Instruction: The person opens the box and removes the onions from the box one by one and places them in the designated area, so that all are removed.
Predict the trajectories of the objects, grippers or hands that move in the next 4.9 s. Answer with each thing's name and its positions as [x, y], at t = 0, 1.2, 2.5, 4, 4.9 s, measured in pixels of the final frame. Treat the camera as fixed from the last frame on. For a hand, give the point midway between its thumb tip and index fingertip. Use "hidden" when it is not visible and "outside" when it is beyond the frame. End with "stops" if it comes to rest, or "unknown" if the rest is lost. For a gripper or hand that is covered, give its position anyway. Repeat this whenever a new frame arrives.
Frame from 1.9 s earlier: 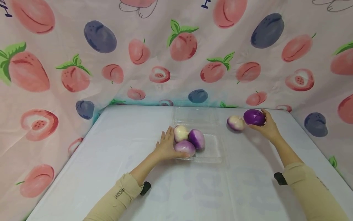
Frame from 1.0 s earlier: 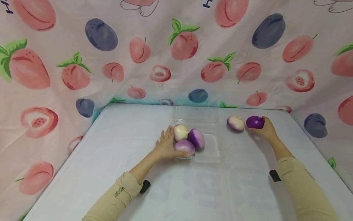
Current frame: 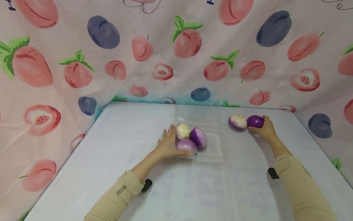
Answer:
dark purple onion: [199, 138] [199, 138] [199, 138] [200, 137] [208, 130]
right hand: [258, 121] [258, 110] [207, 129] [202, 135] [210, 130]

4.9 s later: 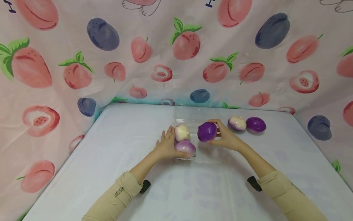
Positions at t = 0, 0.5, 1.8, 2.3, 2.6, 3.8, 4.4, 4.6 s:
dark purple onion: [207, 131] [214, 129] [252, 121] [269, 118] [276, 116] [279, 121] [277, 125] [276, 125]
right hand: [209, 132] [217, 131] [254, 120] [272, 119] [279, 116] [282, 120] [279, 124] [278, 125]

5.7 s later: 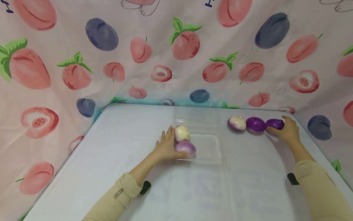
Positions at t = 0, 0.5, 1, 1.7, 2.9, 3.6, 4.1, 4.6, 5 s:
light purple onion: [185, 149] [185, 149] [185, 149] [185, 149] [185, 149] [185, 148] [186, 148] [188, 148] [191, 144]
right hand: [277, 121] [269, 114] [242, 115] [210, 131] [195, 141] [190, 144] [190, 146] [192, 145] [196, 142]

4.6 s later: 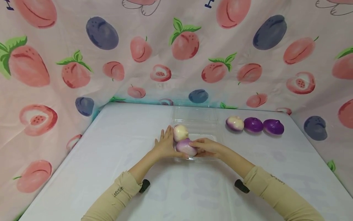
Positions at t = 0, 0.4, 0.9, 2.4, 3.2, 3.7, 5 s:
light purple onion: [186, 147] [190, 144] [193, 137] [222, 125] [234, 128] [238, 132] [239, 139]
right hand: [191, 145] [195, 141] [198, 135] [230, 124] [241, 129] [243, 131] [241, 138]

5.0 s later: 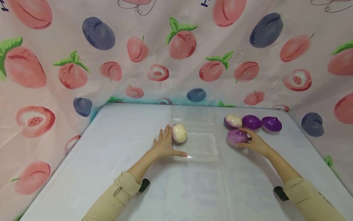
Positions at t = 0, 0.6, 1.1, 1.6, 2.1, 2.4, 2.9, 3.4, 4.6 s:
right hand: [239, 136] [239, 136] [239, 132] [231, 126] [210, 127] [198, 130] [189, 131] [183, 131] [178, 131]

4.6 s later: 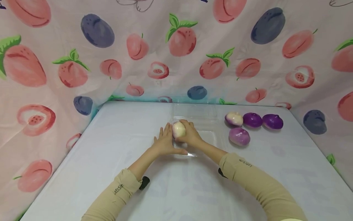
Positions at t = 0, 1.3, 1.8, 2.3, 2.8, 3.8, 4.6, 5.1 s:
cream white onion: [179, 130] [194, 118] [212, 120] [230, 121] [250, 125] [263, 132] [260, 135] [259, 136]
right hand: [179, 130] [196, 118] [214, 120] [233, 121] [254, 125] [267, 130] [262, 134] [261, 135]

